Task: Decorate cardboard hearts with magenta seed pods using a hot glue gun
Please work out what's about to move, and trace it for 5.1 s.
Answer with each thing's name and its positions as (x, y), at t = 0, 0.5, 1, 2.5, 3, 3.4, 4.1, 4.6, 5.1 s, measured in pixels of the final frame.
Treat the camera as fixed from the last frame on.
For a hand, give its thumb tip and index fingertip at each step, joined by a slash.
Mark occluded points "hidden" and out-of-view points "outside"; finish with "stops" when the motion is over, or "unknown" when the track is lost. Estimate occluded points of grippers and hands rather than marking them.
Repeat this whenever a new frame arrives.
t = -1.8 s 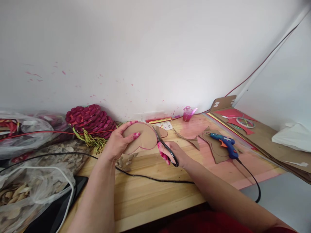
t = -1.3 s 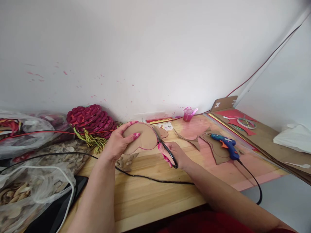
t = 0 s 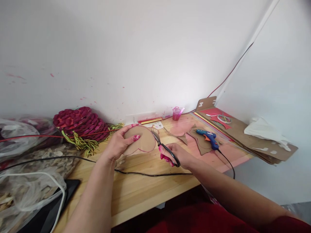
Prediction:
cardboard heart with pink outline: (141, 139) (146, 142) (148, 142) (148, 142) (148, 142) (148, 144) (150, 146) (153, 146) (154, 148)
black-handled scissors: (165, 148) (170, 147) (169, 147) (169, 148) (169, 148) (170, 149) (172, 151) (174, 150) (175, 151)
left hand: (140, 136)/(137, 125) (146, 138)/(142, 128) (147, 138)/(143, 127) (147, 138)/(144, 128) (148, 139)/(145, 129) (148, 140)/(145, 130) (149, 143)/(147, 133) (153, 144)/(149, 133) (152, 145)/(150, 135)
right hand: (157, 147)/(162, 159) (162, 148)/(168, 154) (160, 146)/(166, 154) (161, 145)/(169, 154) (162, 146)/(172, 155) (163, 148)/(173, 156) (165, 153)/(175, 160) (166, 149)/(171, 158) (165, 151)/(175, 157)

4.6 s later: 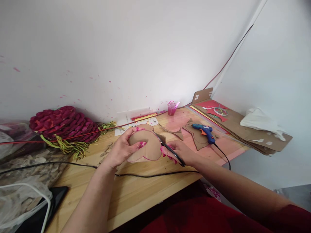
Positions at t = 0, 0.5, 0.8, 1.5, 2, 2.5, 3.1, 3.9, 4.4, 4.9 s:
cardboard heart with pink outline: (146, 145) (147, 147) (146, 147) (146, 148) (145, 149) (147, 151) (150, 155) (151, 157) (153, 158) (154, 159)
black-handled scissors: (169, 148) (170, 149) (169, 149) (169, 149) (169, 150) (170, 152) (172, 152) (174, 155) stops
left hand: (145, 143)/(142, 132) (145, 145)/(142, 133) (145, 144)/(142, 134) (145, 145)/(142, 135) (144, 145)/(142, 135) (146, 148)/(146, 138) (149, 151)/(150, 141) (150, 153)/(152, 144) (154, 154)/(155, 145) (154, 154)/(155, 146)
right hand: (160, 148)/(166, 156) (159, 150)/(170, 155) (160, 151)/(173, 153) (160, 151)/(172, 156) (161, 152)/(172, 155) (163, 156)/(174, 157) (162, 154)/(173, 158) (164, 158)/(177, 161) stops

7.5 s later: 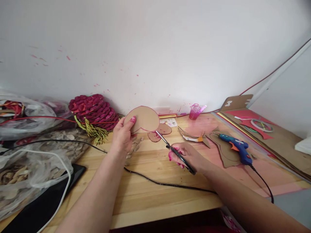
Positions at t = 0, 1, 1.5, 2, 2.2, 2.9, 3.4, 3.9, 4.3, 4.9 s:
cardboard heart with pink outline: (142, 120) (154, 134) (155, 137) (156, 139) (156, 139) (156, 138) (156, 137) (155, 136) (154, 134) (154, 132)
black-handled scissors: (174, 151) (177, 162) (178, 164) (178, 166) (179, 166) (178, 165) (178, 166) (177, 164) (177, 162) (176, 161)
left hand: (138, 117)/(133, 116) (152, 128)/(149, 123) (155, 130)/(152, 126) (155, 132)/(152, 129) (155, 131)/(153, 129) (155, 131)/(152, 126) (156, 131)/(152, 126) (155, 130)/(151, 125) (153, 128)/(148, 123) (152, 126)/(147, 121)
right hand: (167, 157)/(175, 161) (168, 168)/(180, 165) (170, 170)/(183, 167) (170, 172)/(184, 169) (169, 172)/(185, 169) (168, 172)/(185, 169) (169, 172)/(185, 170) (168, 170)/(184, 170) (168, 167)/(183, 169) (167, 165)/(183, 168)

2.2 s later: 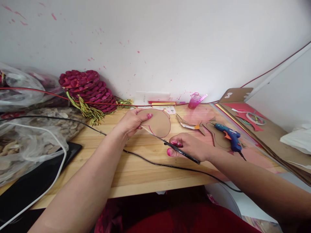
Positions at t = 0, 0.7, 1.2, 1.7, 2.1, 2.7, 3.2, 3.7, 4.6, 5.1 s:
cardboard heart with pink outline: (155, 122) (154, 121) (155, 121) (154, 120) (153, 118) (153, 115) stops
black-handled scissors: (175, 148) (174, 147) (174, 148) (174, 147) (174, 145) (173, 144) stops
left hand: (155, 114)/(152, 112) (155, 114)/(151, 110) (156, 114)/(151, 110) (155, 113)/(150, 109) (153, 111)/(148, 106) (152, 108)/(146, 105) (152, 109)/(148, 106) stops
right hand: (166, 153)/(181, 151) (165, 152)/(181, 151) (166, 153)/(181, 152) (165, 151)/(180, 152) (165, 149)/(179, 151) (165, 147)/(179, 150) (163, 146)/(177, 150) (163, 145)/(177, 149) (164, 141)/(178, 149) (164, 143)/(177, 149)

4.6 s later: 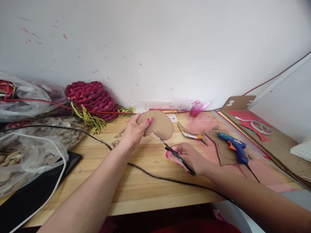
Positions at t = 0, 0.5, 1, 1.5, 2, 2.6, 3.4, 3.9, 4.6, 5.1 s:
black-handled scissors: (174, 153) (174, 154) (175, 153) (174, 154) (175, 153) (174, 154) (174, 153) (175, 156) (177, 131) (228, 120)
left hand: (154, 118)/(150, 115) (154, 118)/(150, 116) (154, 119)/(150, 117) (155, 120)/(150, 118) (155, 120)/(151, 119) (155, 120)/(151, 118) (154, 123)/(151, 121) (151, 121)/(148, 120) (157, 121)/(151, 117) (151, 120)/(145, 116)
right hand: (165, 153)/(180, 162) (165, 154)/(179, 161) (166, 152)/(178, 161) (165, 153)/(179, 161) (166, 155)/(179, 161) (166, 156)/(180, 161) (165, 155)/(179, 160) (167, 162)/(183, 165) (162, 134)/(169, 133) (211, 122)/(215, 121)

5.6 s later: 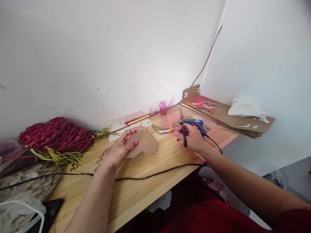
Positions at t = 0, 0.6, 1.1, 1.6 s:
cardboard heart with pink outline: (142, 144) (156, 146) stops
black-handled scissors: (183, 128) (213, 121) (214, 110) (213, 115)
left hand: (139, 141)/(136, 132) (132, 135)/(131, 135) (180, 130)/(179, 130) (163, 130)/(165, 131)
right hand: (173, 132)/(179, 132) (199, 125)/(204, 126) (201, 114)/(204, 115) (201, 121)/(203, 121)

